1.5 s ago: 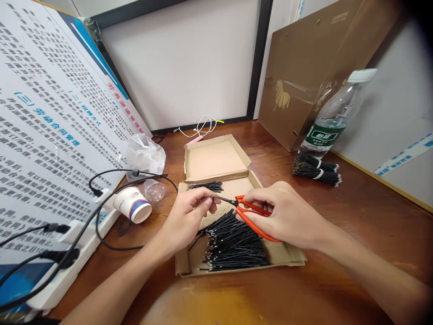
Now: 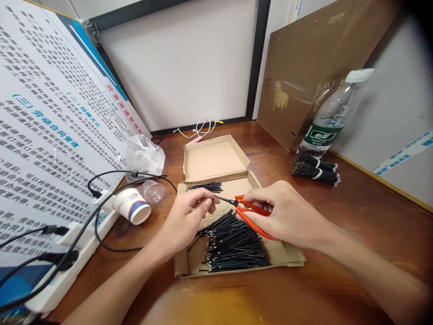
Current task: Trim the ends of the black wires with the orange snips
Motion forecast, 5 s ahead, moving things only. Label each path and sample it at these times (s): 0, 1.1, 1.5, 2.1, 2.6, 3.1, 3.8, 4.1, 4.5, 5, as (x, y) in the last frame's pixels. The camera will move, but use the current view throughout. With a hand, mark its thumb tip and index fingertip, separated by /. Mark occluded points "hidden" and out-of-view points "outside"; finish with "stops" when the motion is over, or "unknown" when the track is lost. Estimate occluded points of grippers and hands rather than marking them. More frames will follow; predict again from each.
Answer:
orange-handled snips: (247, 210) (247, 208) (247, 210) (248, 207) (248, 204) stops
short black wire: (208, 200) (209, 203) (209, 205) (209, 210) (209, 214) (210, 212) (207, 215) (208, 203) hidden hidden
left hand: (212, 200)/(218, 207) (216, 200)/(216, 204) (217, 201)/(214, 205) (217, 202)/(215, 206) (218, 204)/(217, 197) (215, 202)/(216, 192) (218, 204)/(211, 201) (208, 202)/(211, 199) (208, 204)/(212, 207) (219, 217)/(217, 218)
right hand: (240, 210)/(247, 217) (240, 208)/(247, 215) (239, 211)/(247, 218) (241, 208)/(248, 215) (243, 204)/(248, 211) (243, 204)/(249, 212) (243, 203)/(248, 210) (245, 202)/(250, 210) (245, 201)/(249, 209) (247, 202)/(253, 211)

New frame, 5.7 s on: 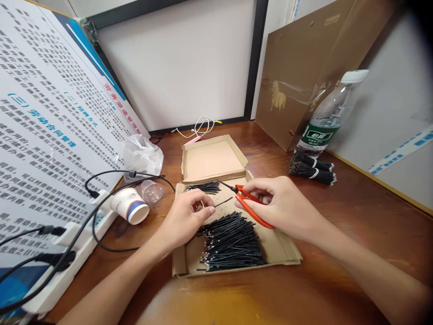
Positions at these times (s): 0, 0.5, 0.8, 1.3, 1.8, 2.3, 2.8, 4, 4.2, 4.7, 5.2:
orange-handled snips: (245, 199) (241, 198) (237, 205) (244, 209) (243, 208) (244, 209) (244, 208) (245, 206) (245, 208) stops
short black wire: (219, 204) (223, 215) (225, 215) (207, 195) stops
left hand: (213, 208)/(215, 213) (224, 218)/(223, 221) (224, 218)/(225, 223) (209, 195)/(213, 195) (208, 196)/(212, 197) (208, 196)/(216, 199) (209, 196)/(216, 200) (208, 195)/(216, 202) (209, 196)/(215, 202) (210, 197)/(216, 207) (211, 197)/(216, 207)
right hand: (237, 200)/(239, 205) (234, 205)/(228, 194) (230, 213)/(225, 204) (235, 211)/(238, 215) (234, 212)/(239, 218) (236, 212)/(242, 217) (237, 210)/(239, 214) (240, 205)/(246, 217) (239, 209)/(241, 215) (238, 209)/(248, 222) (237, 212)/(245, 221)

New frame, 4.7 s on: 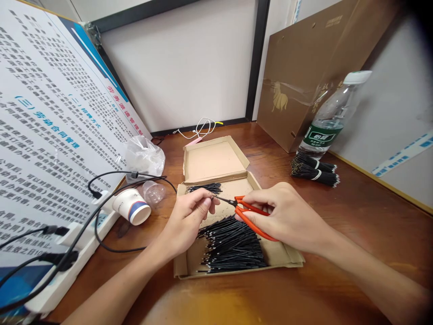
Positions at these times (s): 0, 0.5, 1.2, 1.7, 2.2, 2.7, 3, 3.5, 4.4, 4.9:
right hand: (240, 211)/(250, 224) (238, 214)/(247, 223) (239, 212)/(245, 220) (241, 209)/(244, 216) (240, 212)/(243, 217) (241, 212)/(244, 218) (243, 210)/(248, 222) stops

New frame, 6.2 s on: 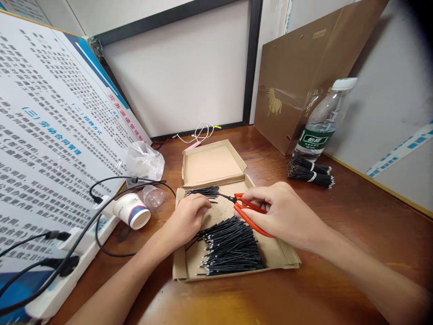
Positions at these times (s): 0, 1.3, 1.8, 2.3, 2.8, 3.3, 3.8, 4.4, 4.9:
orange-handled snips: (246, 208) (245, 208) (244, 211) (244, 217) (244, 217) (244, 218) (246, 213) (244, 214) (244, 219)
left hand: (205, 207)/(214, 211) (217, 223)/(216, 226) (214, 222)/(217, 225) (217, 211)/(214, 215) (218, 212)/(214, 213) (218, 212)/(212, 211) stops
right hand: (241, 206)/(245, 216) (240, 206)/(243, 213) (239, 211)/(242, 218) (238, 218)/(242, 223) (238, 217)/(244, 225) (239, 218)/(245, 225) (238, 213)/(244, 221) (237, 214)/(246, 224) (238, 219)/(242, 225)

